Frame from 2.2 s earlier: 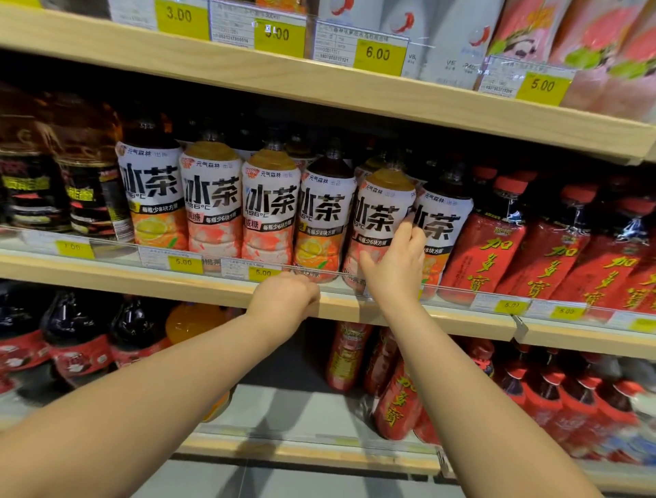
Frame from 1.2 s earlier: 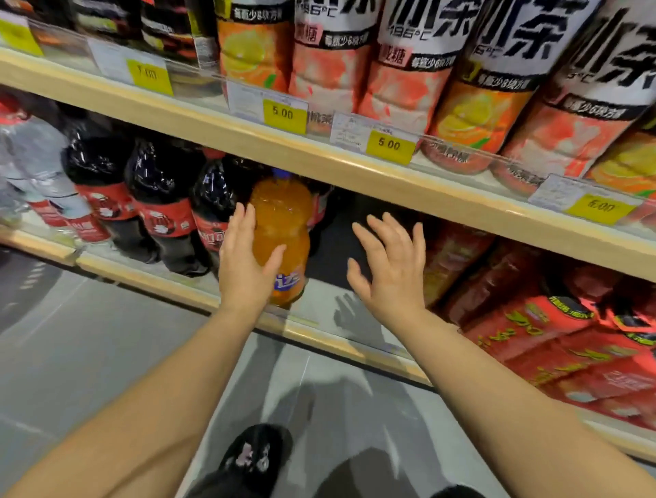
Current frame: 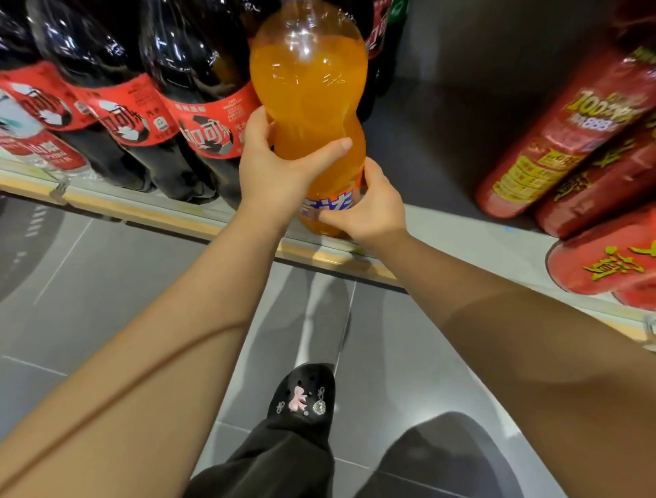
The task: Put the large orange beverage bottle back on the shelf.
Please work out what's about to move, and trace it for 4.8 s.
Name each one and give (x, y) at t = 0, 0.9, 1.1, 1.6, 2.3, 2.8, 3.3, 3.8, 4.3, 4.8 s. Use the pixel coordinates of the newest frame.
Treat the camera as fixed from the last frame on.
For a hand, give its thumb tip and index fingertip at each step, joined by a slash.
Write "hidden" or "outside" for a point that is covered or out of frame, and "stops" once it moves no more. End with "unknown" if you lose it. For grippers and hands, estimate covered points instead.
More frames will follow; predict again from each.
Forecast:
large orange Fanta bottle with blue cap: (313, 118) outside outside hidden hidden hidden hidden hidden hidden hidden
left hand: (347, 137)/(285, 100) outside/(597, 259) outside unknown
right hand: (307, 207)/(344, 162) (559, 394)/(643, 342) outside unknown

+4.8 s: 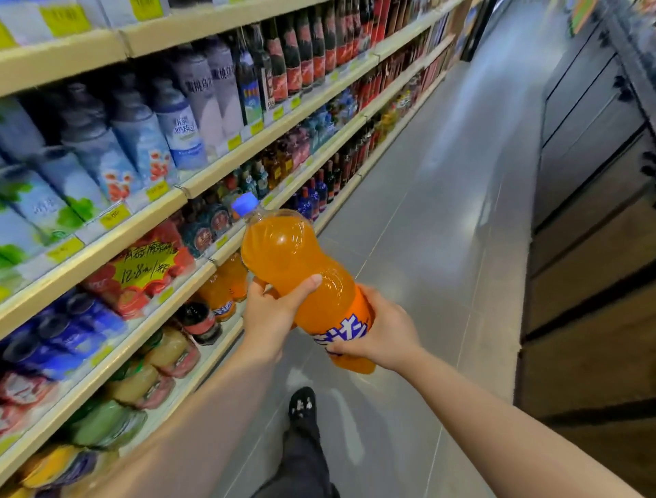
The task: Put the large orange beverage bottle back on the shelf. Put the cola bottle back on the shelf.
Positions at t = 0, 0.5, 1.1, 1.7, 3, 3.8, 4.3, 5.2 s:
large orange Fanta bottle with blue cap: (308, 282) (293, 206) (275, 202) (283, 266) (248, 251) (249, 252) (252, 257) (252, 257)
left hand: (321, 274)/(282, 258) (302, 185)/(270, 195) (285, 187)/(260, 202) (291, 257)/(273, 265) (262, 251)/(239, 256) (257, 258)/(242, 256) (237, 300)/(232, 306) (213, 315)/(189, 321)
right hand: (327, 345)/(349, 284) (318, 240)/(322, 208) (306, 218)/(290, 198) (303, 282)/(293, 267) (260, 271)/(258, 252) (266, 268)/(262, 256) (267, 276)/(263, 270) (217, 321)/(209, 314)

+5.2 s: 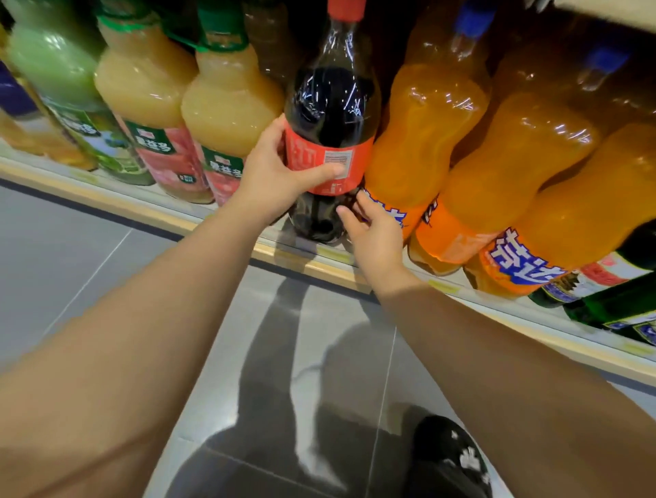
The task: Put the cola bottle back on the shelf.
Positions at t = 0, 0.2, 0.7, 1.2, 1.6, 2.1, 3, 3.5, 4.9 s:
large cola bottle with red label and cap: (330, 133) (331, 137) (277, 164) (194, 191) (70, 211) hidden hidden hidden hidden
left hand: (344, 171)/(310, 129) (350, 168)/(308, 117) (323, 181)/(238, 153) (210, 184)/(166, 181) (111, 205)/(61, 221) unknown
right hand: (339, 208)/(354, 188) (336, 210)/(348, 189) (303, 228)/(330, 174) (249, 266)/(267, 176) (163, 298)/(169, 190) unknown

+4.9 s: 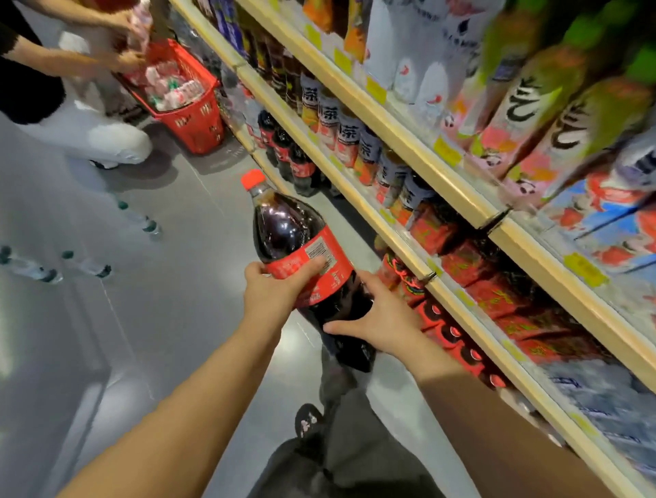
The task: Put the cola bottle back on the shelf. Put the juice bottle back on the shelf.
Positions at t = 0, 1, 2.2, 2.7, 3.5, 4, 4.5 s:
large cola bottle with red label and cap: (311, 267) (281, 188) (319, 179) (324, 187) (319, 175) (318, 182) (318, 182)
left hand: (325, 259)/(280, 256) (288, 187)/(276, 188) (314, 179)/(317, 172) (318, 193)/(320, 179) (307, 191)/(314, 178) (317, 205)/(320, 201) (306, 202)/(308, 202)
right hand: (323, 324)/(343, 269) (276, 216)/(300, 208) (311, 198)/(332, 193) (319, 210)/(330, 201) (321, 198)/(325, 196) (333, 212)/(332, 212) (313, 253)/(316, 254)

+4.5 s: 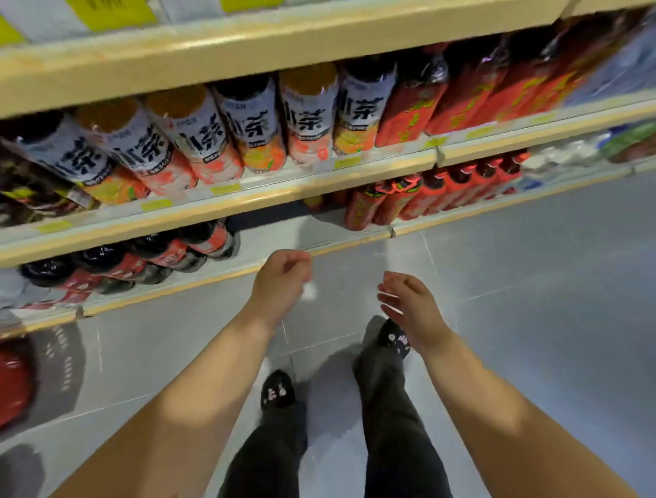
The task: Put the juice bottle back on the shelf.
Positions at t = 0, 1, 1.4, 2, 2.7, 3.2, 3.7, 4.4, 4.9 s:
left hand: (309, 260)/(312, 255) outside outside outside outside outside outside outside outside
right hand: (385, 281)/(382, 278) outside outside outside outside outside outside outside outside

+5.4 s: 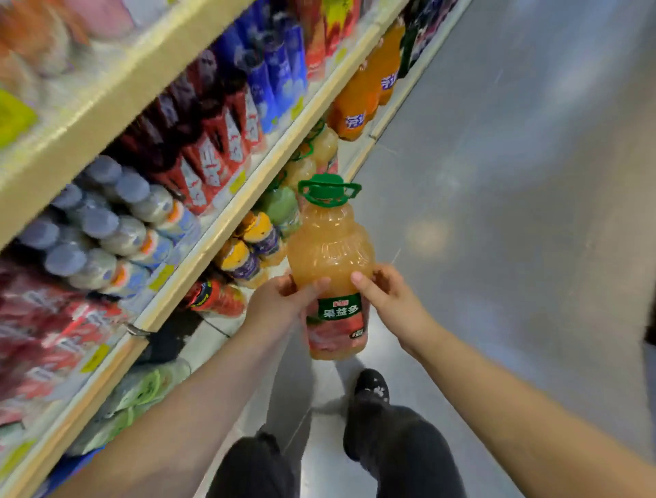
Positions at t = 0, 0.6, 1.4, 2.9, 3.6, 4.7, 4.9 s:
peach juice bottle with green cap and handle: (331, 270) (489, 66) (435, 43) (345, 113) (350, 114) (376, 79) (376, 79)
left hand: (326, 276)/(321, 278) (518, 22)/(476, 71) (439, 39)/(440, 51) (353, 115)/(340, 123) (361, 111)/(339, 129) (384, 95)/(387, 94) (419, 68)/(421, 70)
right hand: (353, 274)/(357, 271) (525, 42)/(504, 71) (445, 33)/(442, 40) (358, 107)/(353, 110) (362, 110)/(356, 111) (417, 69)/(421, 72) (460, 30)/(459, 32)

